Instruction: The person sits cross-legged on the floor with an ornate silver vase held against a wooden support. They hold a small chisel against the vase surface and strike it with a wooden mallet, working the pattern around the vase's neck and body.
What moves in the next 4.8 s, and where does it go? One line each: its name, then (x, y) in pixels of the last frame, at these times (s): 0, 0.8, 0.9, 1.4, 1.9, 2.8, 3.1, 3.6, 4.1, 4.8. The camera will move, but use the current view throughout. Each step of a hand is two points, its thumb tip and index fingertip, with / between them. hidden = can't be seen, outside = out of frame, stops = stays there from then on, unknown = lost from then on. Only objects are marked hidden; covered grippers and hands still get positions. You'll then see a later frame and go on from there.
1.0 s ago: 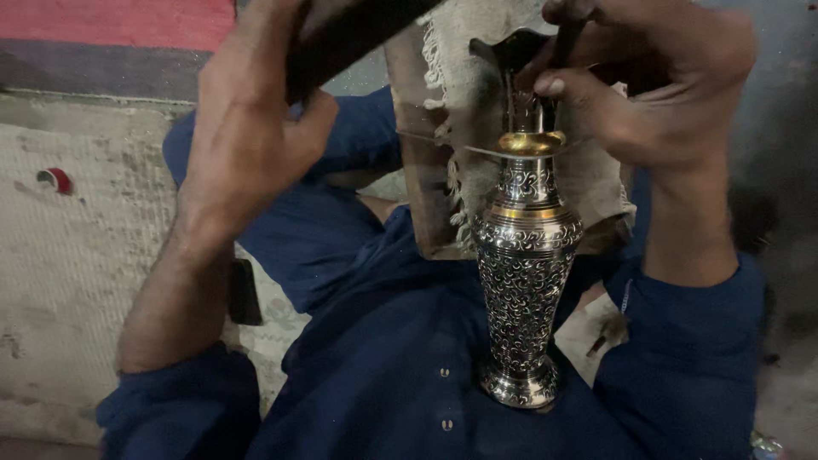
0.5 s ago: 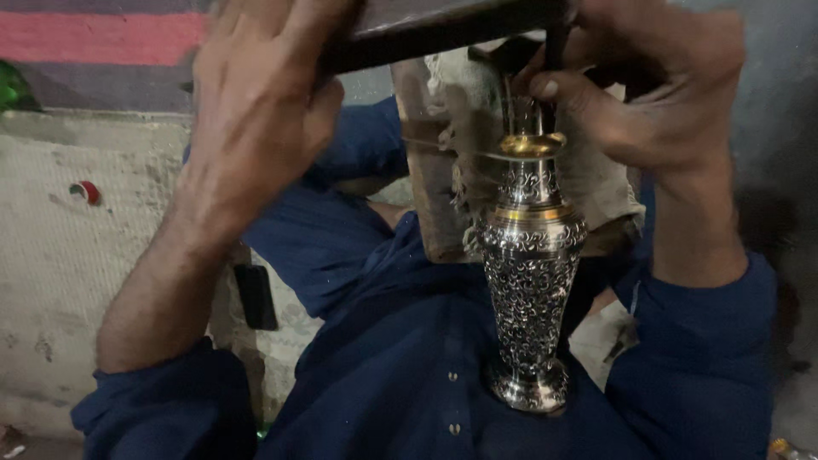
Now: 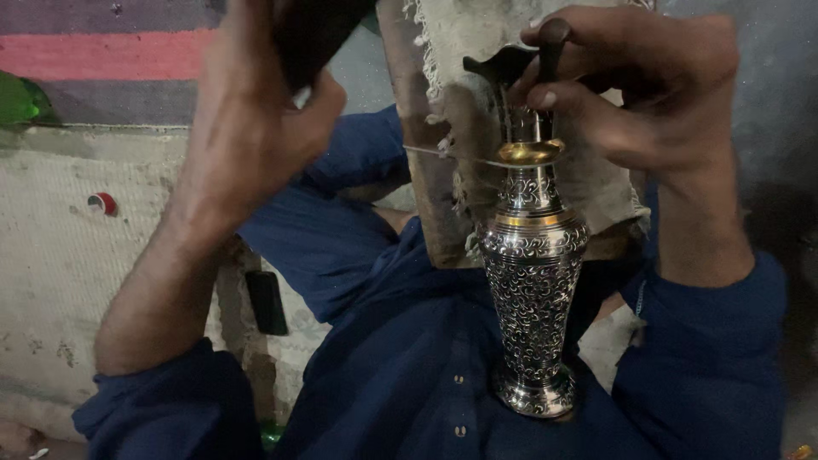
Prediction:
dark wooden mallet: (313, 32) (347, 10) (385, 31) (334, 20) (344, 76) (413, 225) (413, 225) (397, 232) (325, 109) (384, 82)
small metal chisel: (548, 64) (546, 69) (547, 72) (547, 59) (606, 38) (731, 83) (603, 74) (497, 69) (508, 60) (509, 66)
left hand: (310, 74)/(321, 13) (305, 33)/outside (308, 46)/outside (319, 68)/outside (315, 140)/(320, 71) (649, 2)/outside (570, 23)/outside (380, 263)/(390, 221) (375, 146)/(335, 85) (366, 126)/(351, 59)
right hand: (547, 81)/(548, 38) (549, 80)/(544, 37) (551, 78)/(545, 36) (547, 73)/(552, 25) (602, 63)/(621, 15) (685, 97)/(725, 73) (594, 92)/(602, 46) (516, 88)/(496, 45) (536, 84)/(521, 47) (533, 78)/(514, 41)

